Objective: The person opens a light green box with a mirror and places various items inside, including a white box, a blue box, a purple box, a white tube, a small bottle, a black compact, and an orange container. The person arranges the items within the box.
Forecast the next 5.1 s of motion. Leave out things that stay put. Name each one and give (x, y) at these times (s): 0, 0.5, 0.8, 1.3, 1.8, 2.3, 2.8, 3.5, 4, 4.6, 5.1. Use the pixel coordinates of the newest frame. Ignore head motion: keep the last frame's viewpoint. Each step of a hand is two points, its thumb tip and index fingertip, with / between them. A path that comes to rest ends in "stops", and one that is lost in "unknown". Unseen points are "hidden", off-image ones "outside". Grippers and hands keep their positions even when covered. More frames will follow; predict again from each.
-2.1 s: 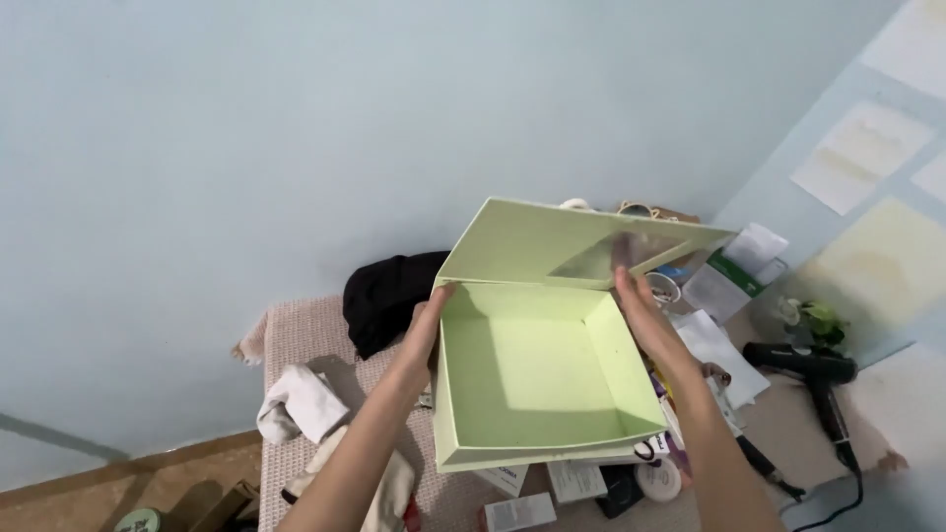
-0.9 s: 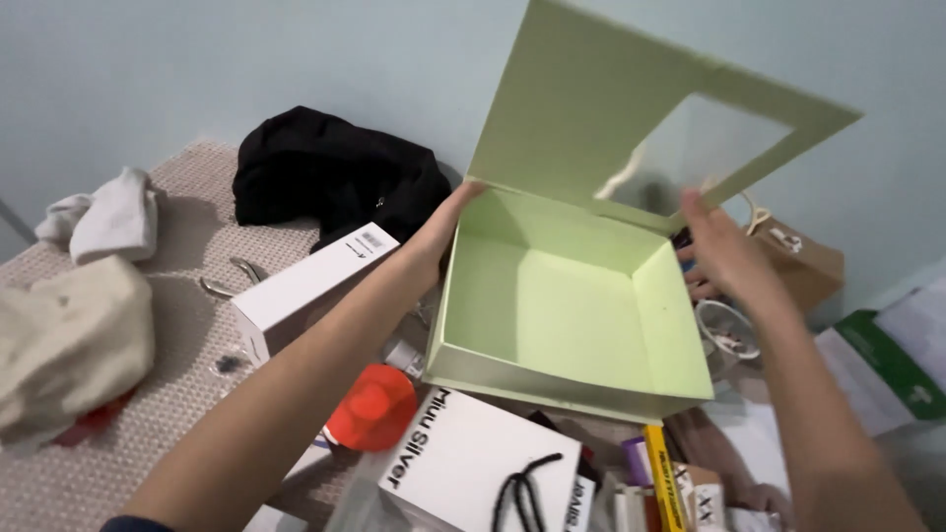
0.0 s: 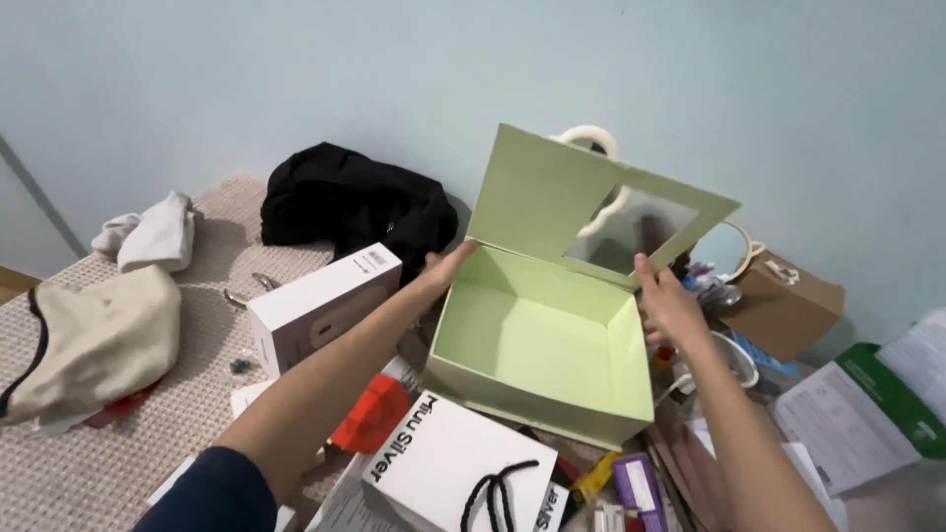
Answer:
light green box with windowed lid: (554, 303) (530, 316) (528, 314) (523, 309) (531, 302) (537, 309) (541, 302) stops
white Miuu Silver paper bag: (463, 470) (463, 470) (463, 470) (463, 470) (463, 470) (463, 470) (463, 470) (482, 492) (474, 492) (505, 404) (560, 285)
left hand: (475, 240)/(435, 254) (457, 260)/(440, 269) (465, 249)/(450, 235) (455, 228)/(450, 244) (467, 259)/(444, 247) (461, 277)/(442, 257) (450, 292)/(443, 270) outside/(526, 431) outside/(531, 444) (488, 510)/(516, 362) (590, 360)/(516, 248)
right hand: (634, 255)/(652, 278) (589, 277)/(609, 308) (599, 276)/(625, 292) (605, 258)/(617, 269) (611, 272)/(624, 271) (607, 281)/(623, 272) (617, 291)/(633, 272) outside/(565, 475) (564, 530)/(565, 479) (593, 444)/(590, 395) (568, 324)/(606, 273)

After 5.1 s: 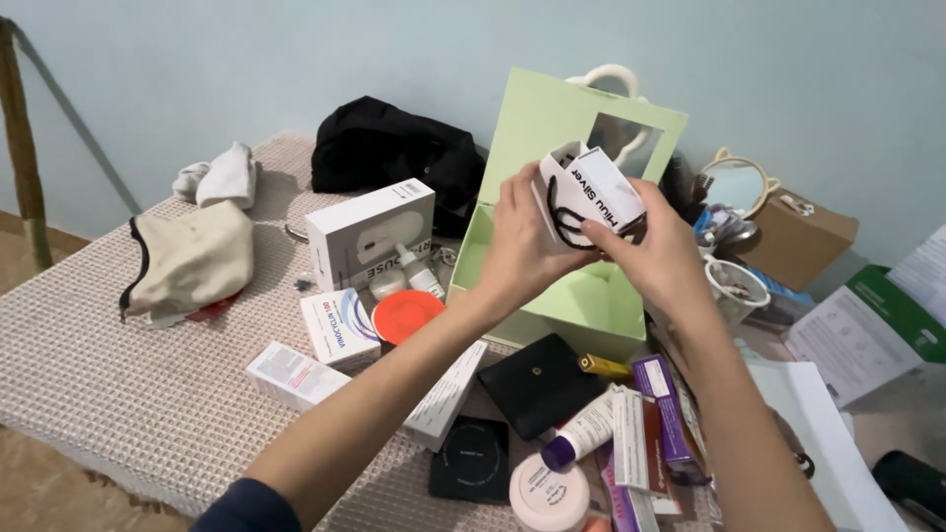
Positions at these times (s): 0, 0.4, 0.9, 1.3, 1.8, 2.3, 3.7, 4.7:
white Miuu Silver paper bag: (579, 199) (579, 207) (503, 235) (491, 234) (491, 232) (502, 241) (494, 255) (494, 255)
blue and white Prizocef box: (443, 396) (443, 396) (443, 396) (443, 396) (443, 396) (443, 396) (443, 396) (448, 371)
left hand: (606, 256)/(539, 161) (537, 230)/(533, 169) (535, 235)/(488, 214) (527, 231)/(476, 211) (526, 233)/(478, 202) (511, 216)/(476, 205) (531, 371)/(526, 329) (430, 374)/(447, 322)
right hand: (586, 226)/(622, 184) (615, 210)/(623, 165) (550, 235)/(535, 202) (511, 245)/(498, 209) (515, 239)/(516, 207) (549, 242)/(552, 225) (607, 382)/(587, 351) (528, 381)/(525, 334)

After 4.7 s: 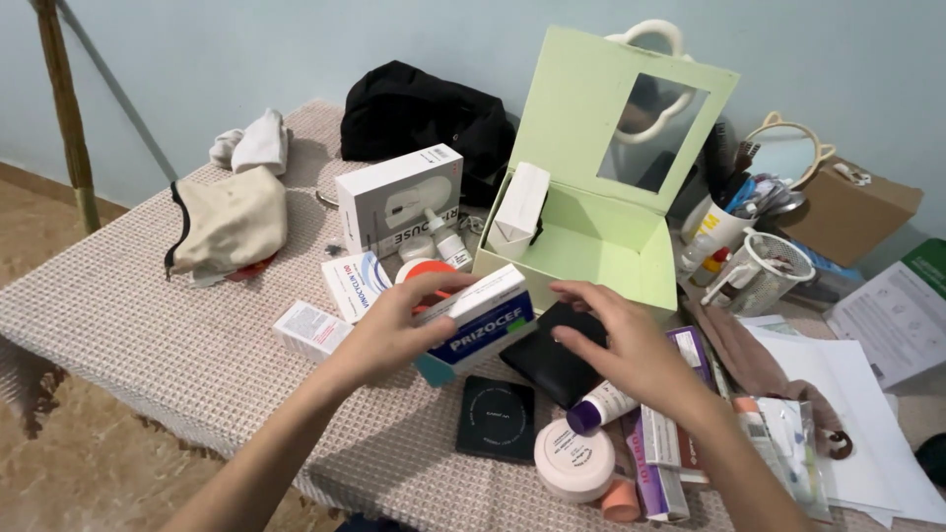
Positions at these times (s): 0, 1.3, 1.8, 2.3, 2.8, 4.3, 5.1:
blue and white Prizocef box: (476, 324) (536, 293) (487, 287) (518, 284) (545, 207) (519, 242) (522, 241)
small red and white medicine box: (670, 439) (670, 439) (670, 439) (633, 356) (581, 287) (537, 322) (572, 193)
left hand: (459, 325)/(475, 278) (513, 287)/(517, 283) (457, 283)/(465, 290) (502, 302)/(515, 266) (585, 326)/(552, 254) (550, 309)/(546, 279) (517, 278)/(539, 262)
right hand: (554, 336)/(552, 291) (607, 289)/(600, 258) (634, 444)/(657, 366) (656, 368)/(674, 347) (590, 310)/(596, 307) (566, 335)/(574, 313) (568, 209)/(575, 181)

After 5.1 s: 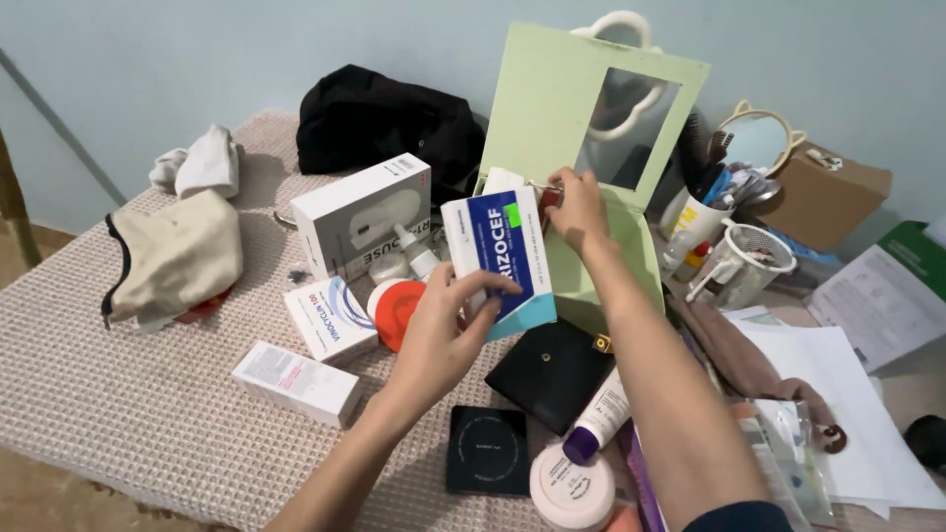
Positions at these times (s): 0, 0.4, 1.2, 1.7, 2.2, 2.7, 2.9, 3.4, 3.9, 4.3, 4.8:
blue and white Prizocef box: (500, 262) (509, 269) (522, 292) (503, 287) (494, 286) (477, 275) (476, 296) (443, 366) stops
purple and white Mibiotin box: (714, 433) (714, 433) (739, 415) (810, 334) (675, 305) (618, 219) (596, 262) (560, 355) (553, 354) (550, 366) (567, 366)
left hand: (497, 304)/(519, 284) (503, 306)/(520, 282) (496, 313)/(498, 265) (479, 306)/(491, 264) (479, 315)/(490, 263) (469, 308)/(490, 277) (477, 318)/(497, 298) (533, 384)/(498, 231) (533, 353)/(521, 243) (574, 373)/(535, 252) (607, 371)/(536, 261)
right hand: (545, 213)/(550, 183) (589, 207)/(598, 165) (657, 381)/(709, 383) (808, 343)/(845, 286) (684, 308)/(707, 249) (640, 245)/(641, 188) (619, 296)/(629, 245) (617, 337)/(609, 312) (585, 360)/(602, 343) (627, 331)/(620, 296) (599, 331)/(593, 284)

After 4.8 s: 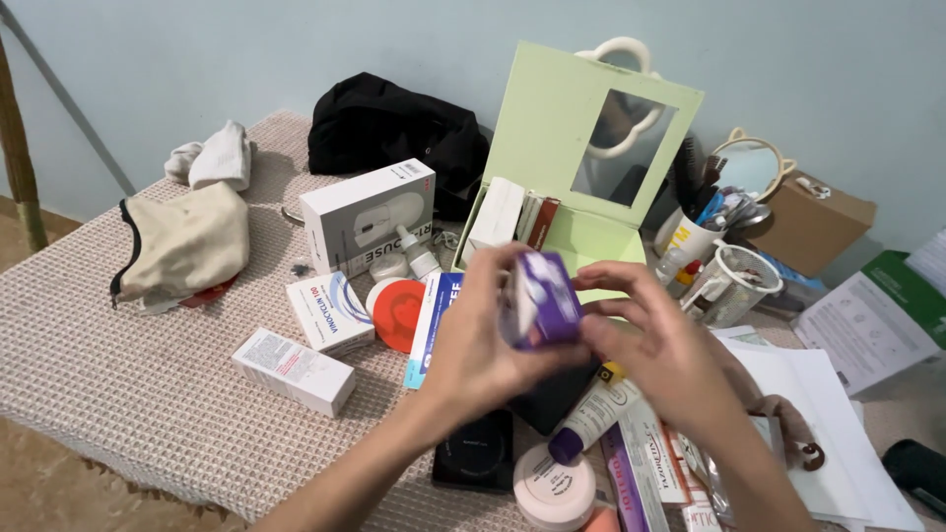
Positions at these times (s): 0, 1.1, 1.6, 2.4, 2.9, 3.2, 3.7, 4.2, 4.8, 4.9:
blue and white Prizocef box: (433, 328) (433, 328) (433, 328) (433, 328) (433, 328) (433, 328) (433, 328) (433, 328) (475, 346) (473, 355)
purple and white Mibiotin box: (541, 301) (522, 298) (539, 323) (534, 332) (529, 336) (557, 275) (575, 219) stops
left hand: (588, 357)/(529, 257) (488, 256)/(518, 268) (482, 256)/(543, 267) (488, 273)/(546, 298) (512, 289)/(515, 296) (605, 278)/(534, 214) (501, 221)/(488, 197) (491, 268)/(473, 225) (504, 328)/(465, 260) (502, 325)/(465, 262)
right hand: (584, 322)/(582, 281) (569, 337)/(594, 292) (583, 404)/(594, 420) (602, 391)/(598, 376) (611, 379)/(610, 370) (548, 356)/(593, 279) (585, 240)/(604, 208) (578, 232)/(611, 203) (646, 387)/(636, 345) (647, 427)/(649, 370)

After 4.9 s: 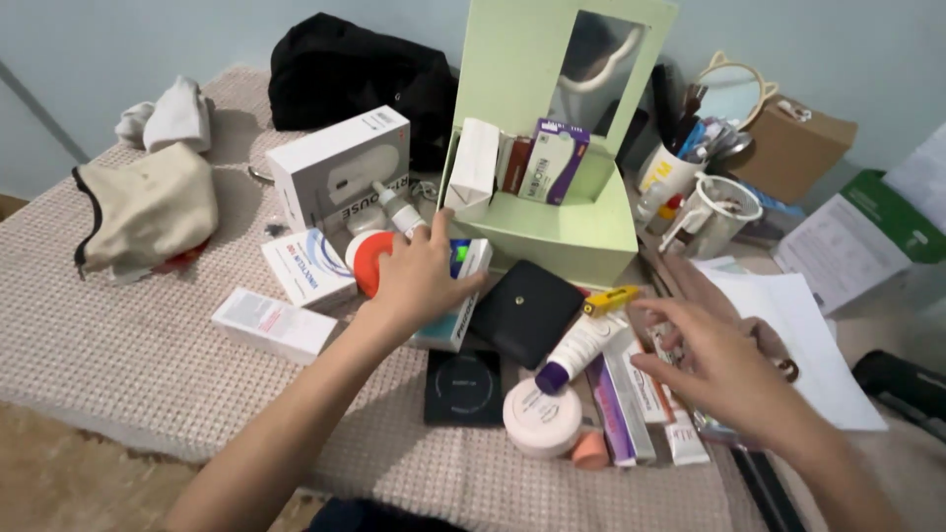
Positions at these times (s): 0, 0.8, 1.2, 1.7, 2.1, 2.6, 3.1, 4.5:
blue and white Prizocef box: (454, 296) (452, 296) (470, 287) (465, 289) (467, 289) (437, 293) (423, 294) (423, 294)
white Bioderma tube with purple cap: (579, 349) (649, 216) (599, 154) (593, 144) (591, 145) (628, 116) (597, 214) (638, 211)
left hand: (486, 271)/(444, 211) (476, 292)/(439, 215) (499, 287)/(455, 210) (496, 288)/(450, 213) (496, 287)/(452, 216) (501, 250)/(467, 195) (539, 270)/(540, 247) (597, 334)/(565, 305)
right hand: (633, 357)/(634, 304) (653, 232)/(680, 195) (605, 147)/(618, 132) (594, 153)/(607, 148) (594, 153)/(605, 145) (656, 128)/(658, 117) (661, 273)/(641, 205) (681, 254)/(624, 211)

